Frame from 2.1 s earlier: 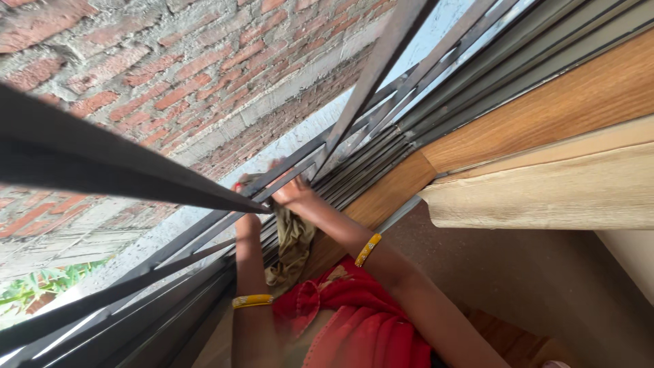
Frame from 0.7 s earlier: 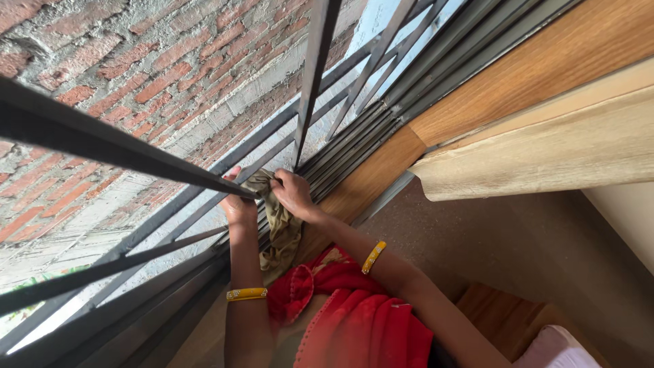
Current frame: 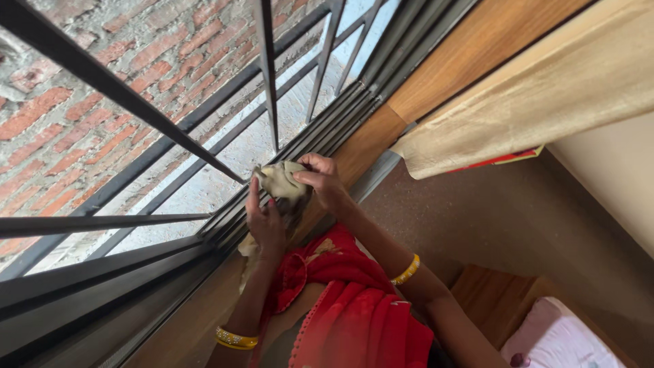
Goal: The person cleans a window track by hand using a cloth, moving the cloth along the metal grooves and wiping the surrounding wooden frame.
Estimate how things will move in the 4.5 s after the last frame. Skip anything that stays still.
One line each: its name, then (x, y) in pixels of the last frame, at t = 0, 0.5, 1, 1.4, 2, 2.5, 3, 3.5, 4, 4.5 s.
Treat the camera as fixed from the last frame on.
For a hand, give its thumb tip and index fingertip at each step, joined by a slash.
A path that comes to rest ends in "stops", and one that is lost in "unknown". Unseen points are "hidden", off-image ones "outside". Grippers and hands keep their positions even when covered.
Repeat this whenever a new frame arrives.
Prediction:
olive-beige cleaning cloth: (282, 194) (326, 210) (309, 223) (300, 218) (299, 224) (299, 225) (296, 235) (299, 231) (316, 221) (320, 209)
left hand: (270, 203)/(253, 179) (313, 204)/(304, 197) (288, 231)/(282, 230) (270, 216)/(264, 214) (268, 209)/(270, 193) (269, 205)/(268, 197) (274, 206)/(273, 209) (282, 205)/(278, 208) (312, 184)/(308, 184) (322, 170)/(320, 172)
right hand: (296, 171)/(294, 169) (354, 172)/(354, 176) (321, 174)/(322, 176) (303, 163)/(306, 165) (293, 189)/(292, 184) (291, 193)/(294, 191) (282, 205)/(286, 204) (289, 203)/(284, 199) (324, 173)/(308, 167) (333, 164)/(328, 157)

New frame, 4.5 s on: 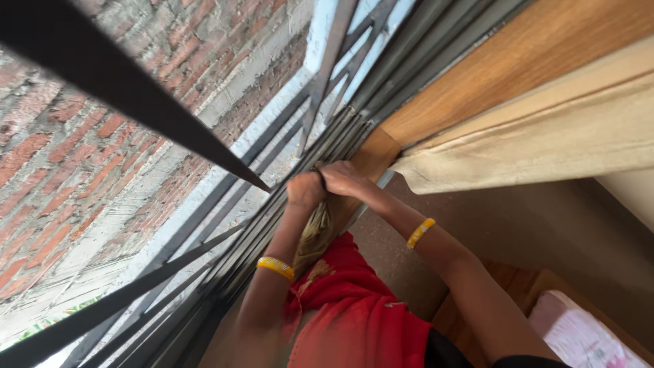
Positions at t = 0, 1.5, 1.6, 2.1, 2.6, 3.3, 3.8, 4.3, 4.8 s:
olive-beige cleaning cloth: (317, 223) (294, 234) (295, 235) (284, 237) (264, 213) (272, 242) (263, 248) (291, 215) (317, 206)
left hand: (317, 184)/(315, 185) (285, 223)/(277, 203) (278, 222)/(275, 202) (265, 221)/(259, 215) (281, 229)/(277, 218) (230, 206)/(238, 186) (202, 216)/(207, 199) (270, 239)/(239, 221) (299, 215)/(304, 186)
right hand: (327, 176)/(322, 170) (287, 191)/(284, 208) (279, 193)/(276, 200) (282, 210)/(271, 198) (271, 195)/(260, 195) (261, 190)/(253, 190) (242, 206)/(235, 205) (337, 184)/(332, 187) (357, 175)/(355, 184)

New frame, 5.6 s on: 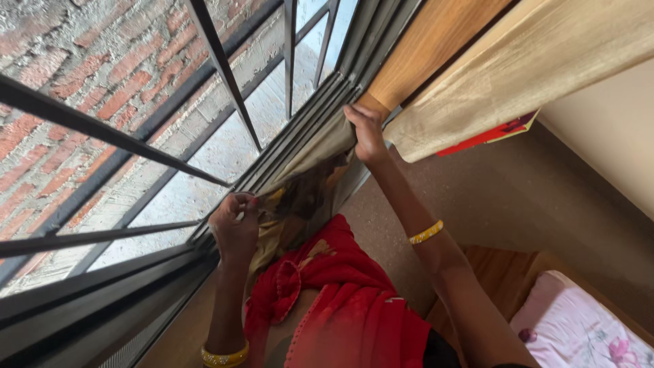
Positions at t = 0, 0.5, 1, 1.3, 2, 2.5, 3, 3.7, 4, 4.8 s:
olive-beige cleaning cloth: (298, 187) (316, 181) (322, 178) (318, 190) (311, 185) (307, 185) (315, 175) (326, 175) stops
left hand: (255, 198)/(251, 199) (297, 206)/(299, 201) (289, 177)/(290, 173) (291, 193)/(289, 194) (281, 185)/(280, 182) (277, 177)/(276, 179) (292, 179)/(297, 158) (312, 161)/(309, 154) (307, 160)/(307, 159) (317, 149)/(319, 134)
right hand: (349, 108)/(342, 110) (346, 120)/(350, 133) (357, 125)/(360, 135) (348, 142)/(352, 147) (341, 141)/(337, 129) (331, 147)/(331, 140) (333, 121)/(331, 120) (342, 122)/(347, 122) (337, 135)/(337, 136) (340, 118)/(340, 121)

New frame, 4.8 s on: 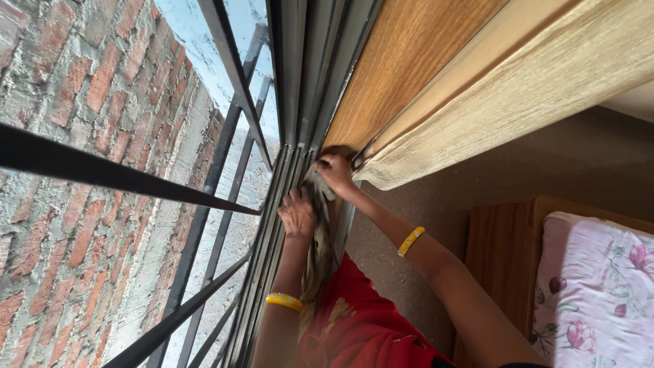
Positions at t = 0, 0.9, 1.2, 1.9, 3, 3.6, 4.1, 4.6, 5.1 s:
olive-beige cleaning cloth: (322, 225) (329, 225) (323, 227) (308, 238) (323, 261) (323, 231) (275, 321) (294, 320) (297, 309)
left hand: (305, 203)/(301, 188) (306, 205)/(305, 199) (310, 223)/(302, 210) (280, 238)/(283, 238) (303, 212)/(307, 206) (292, 269)/(296, 267) (231, 339)/(244, 330) (255, 298)/(268, 287) (278, 296)/(281, 290)
right hand: (315, 164)/(316, 165) (334, 174)/(335, 175) (330, 183)/(324, 180) (348, 171)/(349, 176) (339, 214)/(331, 198) (339, 161)/(350, 172) (280, 256)/(279, 251) (293, 292)/(276, 281) (297, 251)/(296, 256)

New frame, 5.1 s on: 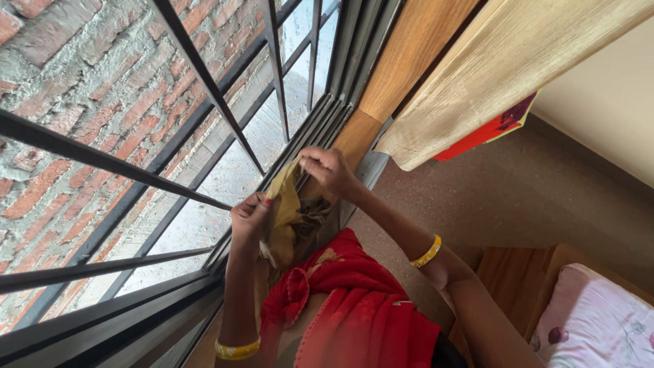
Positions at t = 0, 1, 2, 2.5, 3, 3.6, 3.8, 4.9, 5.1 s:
olive-beige cleaning cloth: (286, 215) (315, 217) (318, 170) (336, 176) (332, 181) (319, 156) (319, 156) (315, 163) (312, 171)
left hand: (273, 199)/(277, 199) (335, 142)/(332, 123) (365, 125)/(362, 117) (376, 117)/(364, 115) (369, 111)/(363, 110) (372, 109)/(371, 106) (371, 107)/(370, 105) (347, 129)/(354, 110) (342, 148)/(349, 124)
right hand: (302, 160)/(300, 166) (340, 122)/(338, 123) (374, 128)/(370, 123) (371, 130)/(371, 122) (371, 126)/(370, 121) (373, 125)/(372, 119) (373, 125)/(370, 121) (358, 127)/(355, 126) (367, 128)/(358, 121)

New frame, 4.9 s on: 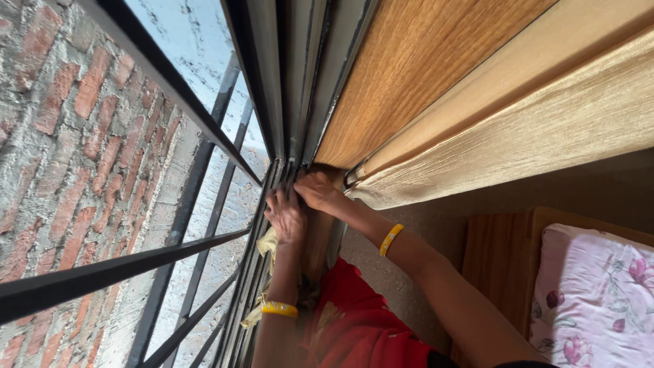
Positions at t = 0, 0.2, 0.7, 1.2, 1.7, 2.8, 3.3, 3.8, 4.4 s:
olive-beige cleaning cloth: (269, 247) (267, 256) (267, 268) (276, 296) (287, 298) (271, 310) (275, 314) (294, 325) (298, 338)
left hand: (291, 201)/(291, 181) (293, 220)/(292, 194) (289, 232)/(288, 215) (287, 263)/(282, 253) (276, 283)/(275, 279) (285, 276)/(279, 260) (284, 286)/(282, 279) (286, 315)/(284, 312) (274, 342)/(265, 329)
right hand: (303, 191)/(300, 190) (312, 191)/(302, 185) (303, 199)/(302, 197) (301, 222)/(302, 222) (296, 239)/(298, 233) (294, 237)/(289, 234) (298, 252)/(301, 246) (287, 286)/(299, 277) (276, 310)/(292, 299)

